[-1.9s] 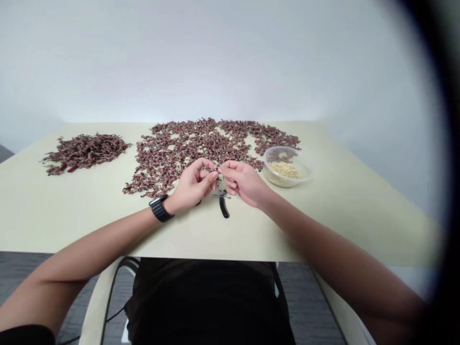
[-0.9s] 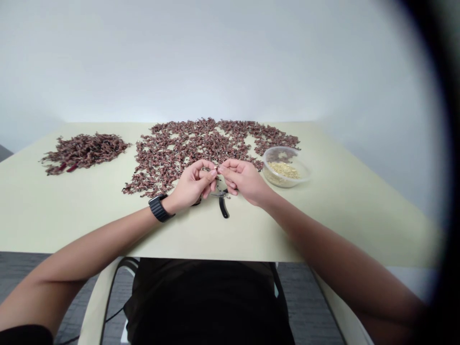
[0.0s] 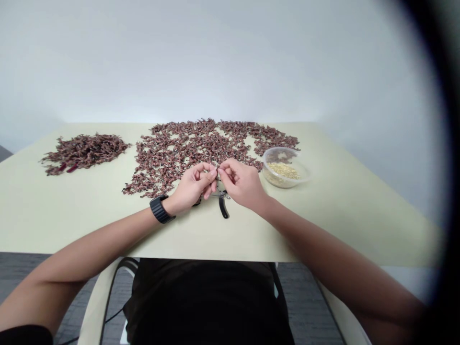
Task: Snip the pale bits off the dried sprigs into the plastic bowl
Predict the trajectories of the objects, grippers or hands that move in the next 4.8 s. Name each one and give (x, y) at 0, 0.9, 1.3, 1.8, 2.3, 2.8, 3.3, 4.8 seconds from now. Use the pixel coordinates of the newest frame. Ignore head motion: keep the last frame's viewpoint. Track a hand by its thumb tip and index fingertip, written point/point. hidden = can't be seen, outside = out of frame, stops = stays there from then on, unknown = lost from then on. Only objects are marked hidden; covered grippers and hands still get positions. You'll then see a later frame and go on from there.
black-handled snips: (221, 199) (221, 199) (221, 199) (221, 199) (221, 199) (221, 199) (222, 200) (219, 167)
left hand: (219, 171)/(217, 173) (218, 171)/(216, 173) (220, 172)/(217, 173) (220, 171)/(216, 172) (216, 169)/(218, 176) (220, 173)/(215, 173) (215, 167)/(211, 169) (217, 174)/(212, 183)
right hand: (221, 172)/(222, 176) (220, 170)/(220, 172) (220, 170)/(222, 175) (218, 169)/(221, 173) (222, 172)/(219, 174) (216, 169)/(222, 175) (217, 188)/(238, 196) (215, 185)/(227, 157)

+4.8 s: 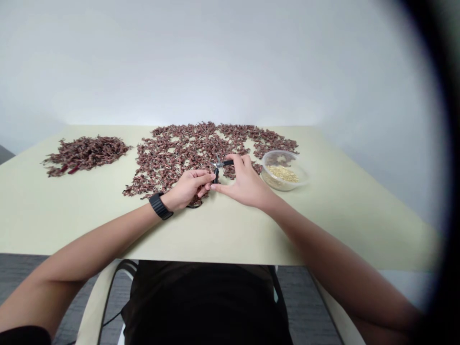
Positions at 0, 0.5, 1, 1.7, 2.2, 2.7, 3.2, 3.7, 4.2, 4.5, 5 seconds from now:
small dried reddish sprig: (213, 175) hidden hidden hidden (212, 171) (209, 169) stops
left hand: (217, 176)/(211, 185) (217, 176)/(211, 187) (220, 178)/(211, 189) (220, 175)/(213, 188) (215, 171)/(211, 179) (212, 171)/(204, 181) (212, 172)/(206, 181) (213, 170)/(209, 182) (212, 171)/(216, 166) (212, 169)/(208, 180) (211, 169)/(208, 178)
right hand: (214, 187)/(226, 159) (216, 187)/(224, 163) (217, 183)/(226, 166) (220, 178)/(220, 167) (222, 173)/(226, 171) (221, 177)/(225, 178) (220, 177)/(227, 181) (221, 175)/(228, 181) (226, 166)/(225, 183) (225, 173)/(226, 170) (224, 177)/(225, 168)

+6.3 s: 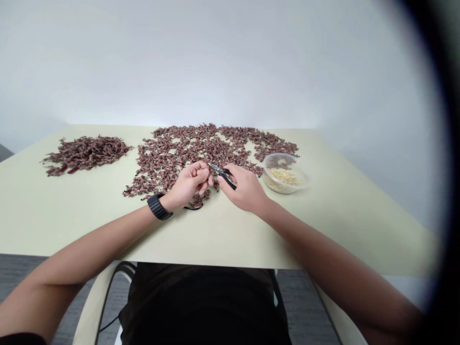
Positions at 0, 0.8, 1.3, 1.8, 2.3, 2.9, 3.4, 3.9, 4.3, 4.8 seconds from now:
left hand: (211, 170)/(208, 174) (212, 170)/(208, 173) (209, 173)/(208, 165) (209, 169)/(211, 172) (210, 170)/(209, 173) (205, 173)/(207, 164) (208, 168)/(209, 169) (209, 169)/(210, 172) (207, 174)/(208, 167) (210, 170)/(212, 172)
right hand: (221, 178)/(224, 178) (220, 178)/(226, 182) (223, 171)/(225, 182) (225, 178)/(224, 169) (224, 178)/(225, 171) (224, 169)/(222, 186) (225, 177)/(224, 167) (226, 178)/(225, 170) (221, 173)/(223, 185) (224, 177)/(225, 169)

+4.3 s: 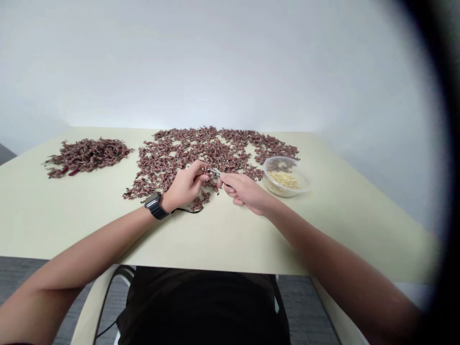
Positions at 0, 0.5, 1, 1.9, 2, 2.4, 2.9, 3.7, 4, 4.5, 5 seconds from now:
left hand: (207, 177)/(209, 169) (210, 173)/(212, 175) (210, 173)/(212, 178) (215, 177)/(208, 178) (215, 178)/(207, 176) (212, 175)/(205, 172) (208, 177)/(205, 170) (209, 174)/(209, 177) (210, 176)/(206, 180) (209, 177)/(209, 176) (205, 177)/(211, 169)
right hand: (222, 176)/(224, 188) (224, 180)/(225, 172) (225, 181)/(224, 171) (215, 184)/(216, 186) (214, 183)/(214, 186) (215, 181)/(214, 184) (216, 180)/(215, 189) (224, 180)/(224, 173) (225, 181)/(226, 173) (225, 182)/(225, 175) (225, 174)/(224, 188)

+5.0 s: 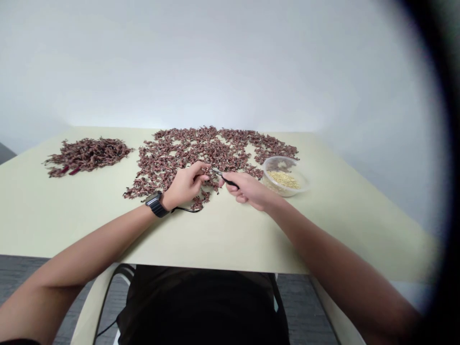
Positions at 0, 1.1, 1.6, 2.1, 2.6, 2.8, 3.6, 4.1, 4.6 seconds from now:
left hand: (205, 177)/(210, 168) (209, 176)/(209, 173) (210, 175)/(210, 175) (208, 178)/(208, 170) (210, 175)/(209, 172) (211, 174)/(210, 172) (211, 175)/(210, 174) (212, 174)/(210, 177) (212, 175)/(212, 180)
right hand: (225, 173)/(223, 188) (225, 181)/(227, 174) (225, 182)/(227, 174) (224, 174)/(220, 189) (226, 180)/(228, 172) stops

